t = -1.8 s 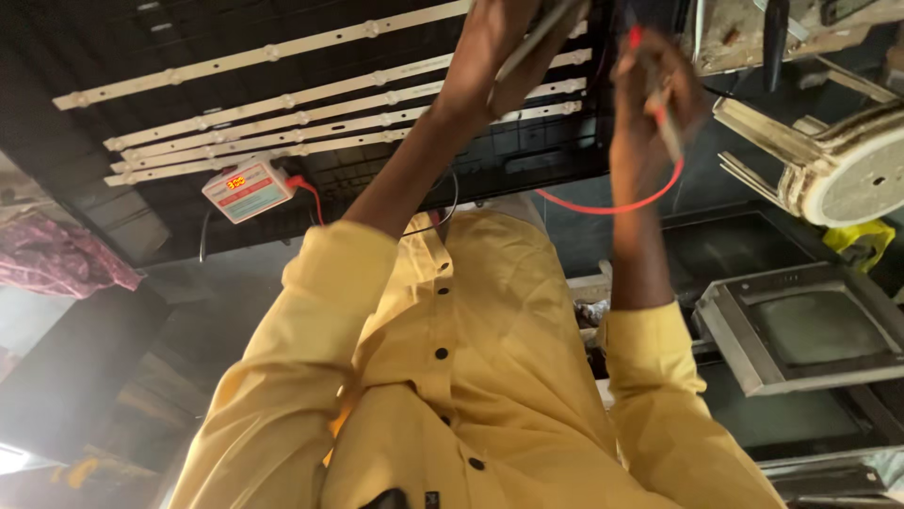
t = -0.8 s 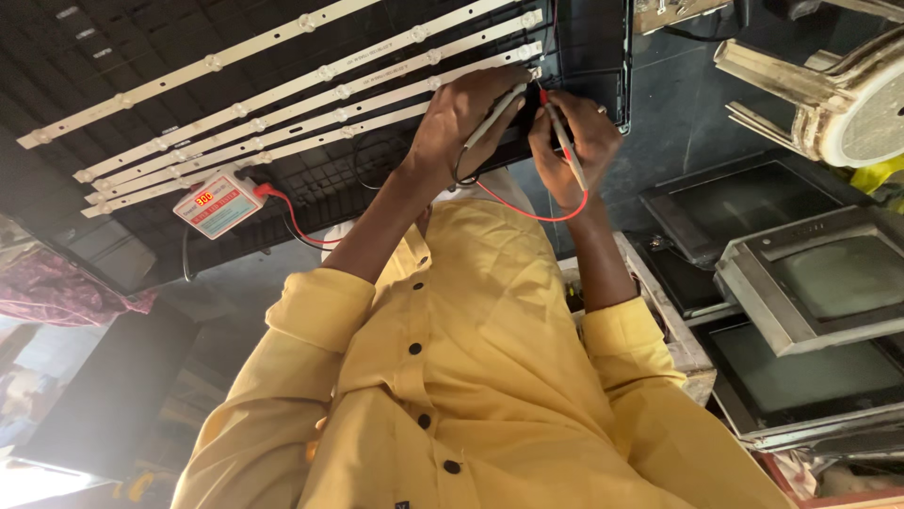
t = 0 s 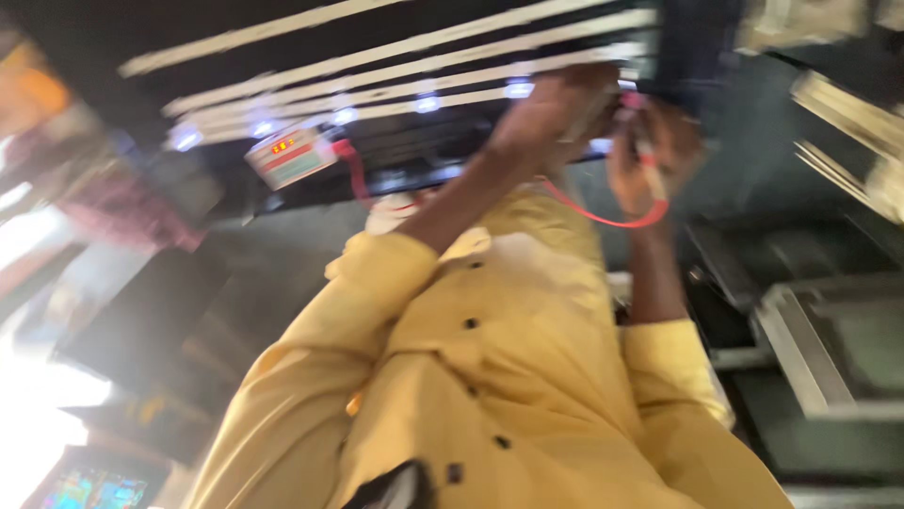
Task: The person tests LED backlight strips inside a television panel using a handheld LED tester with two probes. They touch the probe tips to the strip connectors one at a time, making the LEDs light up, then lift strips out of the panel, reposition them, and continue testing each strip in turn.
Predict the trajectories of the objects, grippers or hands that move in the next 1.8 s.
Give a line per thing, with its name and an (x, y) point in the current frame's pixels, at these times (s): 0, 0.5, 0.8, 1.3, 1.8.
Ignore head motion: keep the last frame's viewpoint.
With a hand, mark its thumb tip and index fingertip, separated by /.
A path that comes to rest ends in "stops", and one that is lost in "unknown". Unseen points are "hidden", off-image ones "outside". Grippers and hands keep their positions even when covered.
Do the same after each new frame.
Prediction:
red-tipped test probe: (644, 148) (657, 132) (657, 131) (656, 132) (692, 135)
black-tipped test probe: (585, 120) (605, 109) (602, 111) (603, 108) (568, 119)
left hand: (617, 112)/(617, 84) (631, 88)/(642, 51) (634, 86)/(645, 48) (637, 84)/(648, 48) (604, 97)/(623, 65)
right hand: (626, 114)/(643, 100) (643, 100)/(643, 87) (642, 98)/(642, 86) (639, 97)/(641, 84) (682, 92)/(689, 64)

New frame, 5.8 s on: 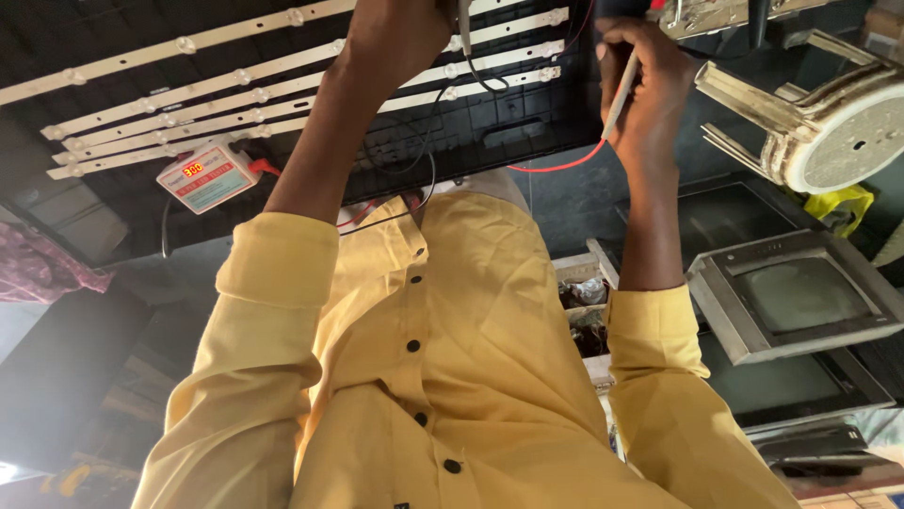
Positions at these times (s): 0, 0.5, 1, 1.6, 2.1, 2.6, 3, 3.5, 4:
red-tipped test probe: (623, 88) (642, 77) (523, 140) (476, 141) (493, 121) stops
black-tipped test probe: hidden hidden (429, 185) (383, 165) (406, 137) (461, 113) (492, 105) (491, 91) (490, 88)
right hand: (606, 40)/(608, 38) (623, 56)/(624, 29) (504, 174)/(547, 170) (579, 74)/(587, 66) (566, 50)/(573, 55) (578, 60)/(582, 68) (583, 53)/(596, 50) (581, 54)/(597, 48) (595, 51)/(601, 47)

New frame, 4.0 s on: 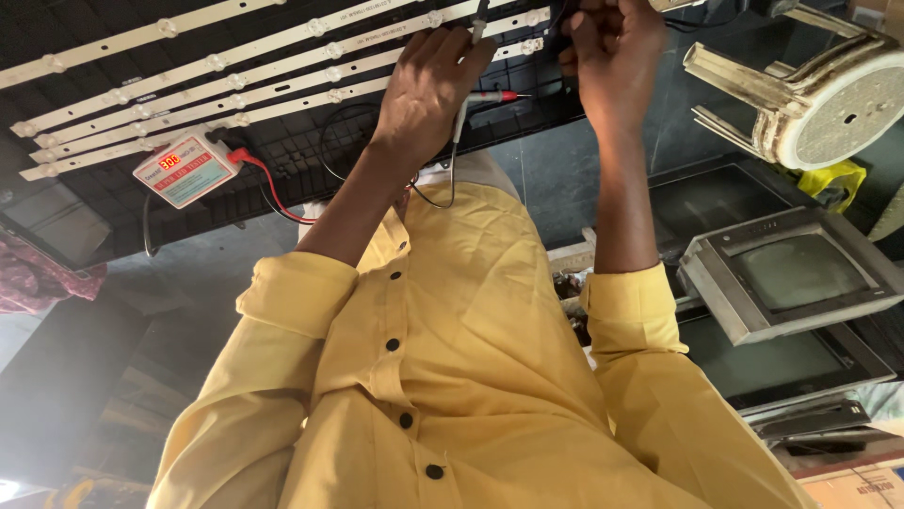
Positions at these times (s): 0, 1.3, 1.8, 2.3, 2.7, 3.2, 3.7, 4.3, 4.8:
black-tipped test probe: (472, 59) (469, 89) (469, 89) (469, 89) (469, 89) hidden hidden hidden hidden
left hand: (458, 79)/(488, 43) (352, 176)/(351, 159) (160, 317)/(129, 328) (227, 340)/(215, 347) (387, 242)/(385, 233) (418, 228)/(415, 219) (299, 245)/(296, 236) (191, 352)/(197, 343) (181, 435)/(186, 436)
right hand: (577, 14)/(583, 9) (613, 81)/(615, 83) (468, 192)/(481, 181) (310, 336)/(308, 326) (343, 332)/(337, 324) (334, 286)/(332, 277) (153, 336)/(147, 330) (120, 482)/(118, 483) outside

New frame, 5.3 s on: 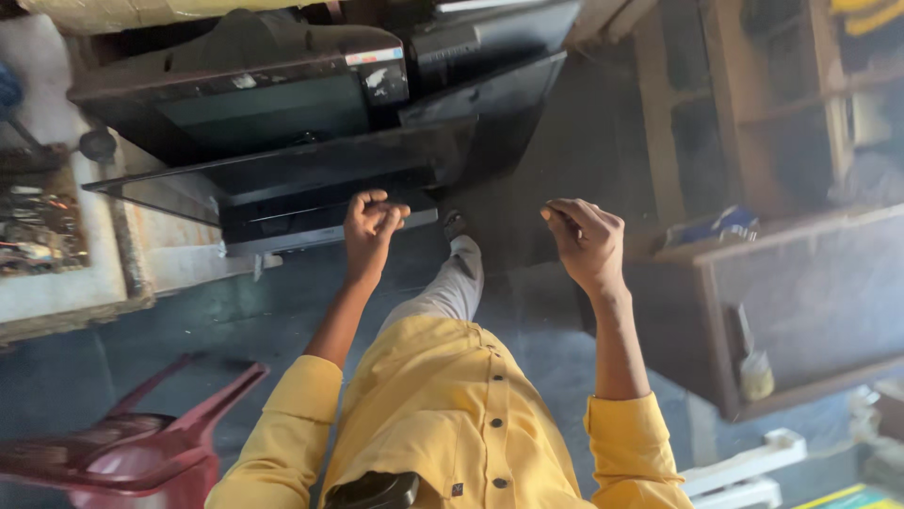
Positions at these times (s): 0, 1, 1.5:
long cardboard box: (169, 9) outside outside
left hand: (397, 208)/(385, 195) outside unknown

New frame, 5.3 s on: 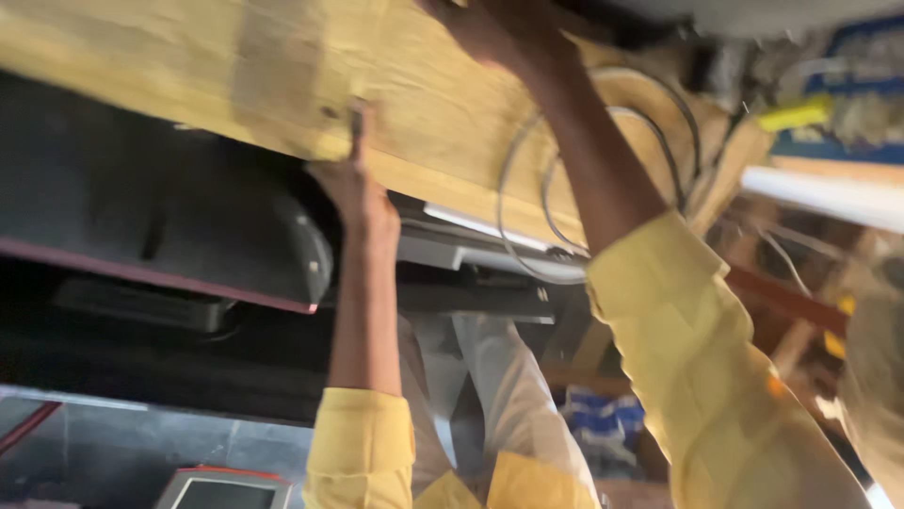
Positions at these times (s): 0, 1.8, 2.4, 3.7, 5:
long cardboard box: (381, 85) (460, 94) (362, 82) (396, 93) (576, 143)
bunch of white LED strips: hidden hidden outside (604, 6) (440, 246)
left hand: (363, 107)/(319, 100) (377, 94)/(384, 76) (366, 141)/(355, 128) (376, 130)/(361, 117) (503, 13)/outside

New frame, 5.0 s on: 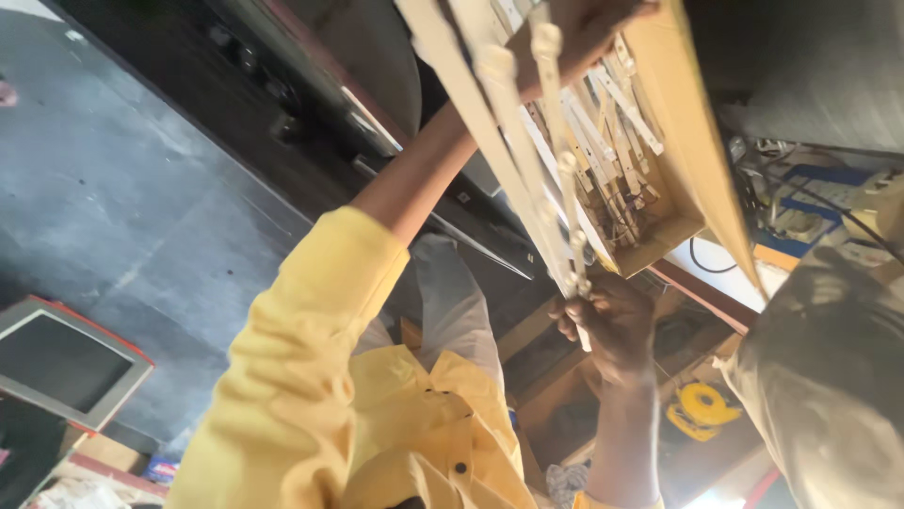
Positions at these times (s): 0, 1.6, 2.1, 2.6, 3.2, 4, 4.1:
long cardboard box: (621, 141) hidden (559, 153) stops
bunch of white LED strips: (516, 156) (297, 153) (290, 219) (278, 189) (276, 167) (260, 146) (259, 147)
white LED strip: hidden hidden hidden (580, 155) (568, 109) (544, 64) (544, 63)
left hand: (633, 31)/(641, 11) (338, 165)/(379, 144) (328, 226)/(357, 215) (324, 198)/(350, 188) (326, 181)/(352, 171) stops

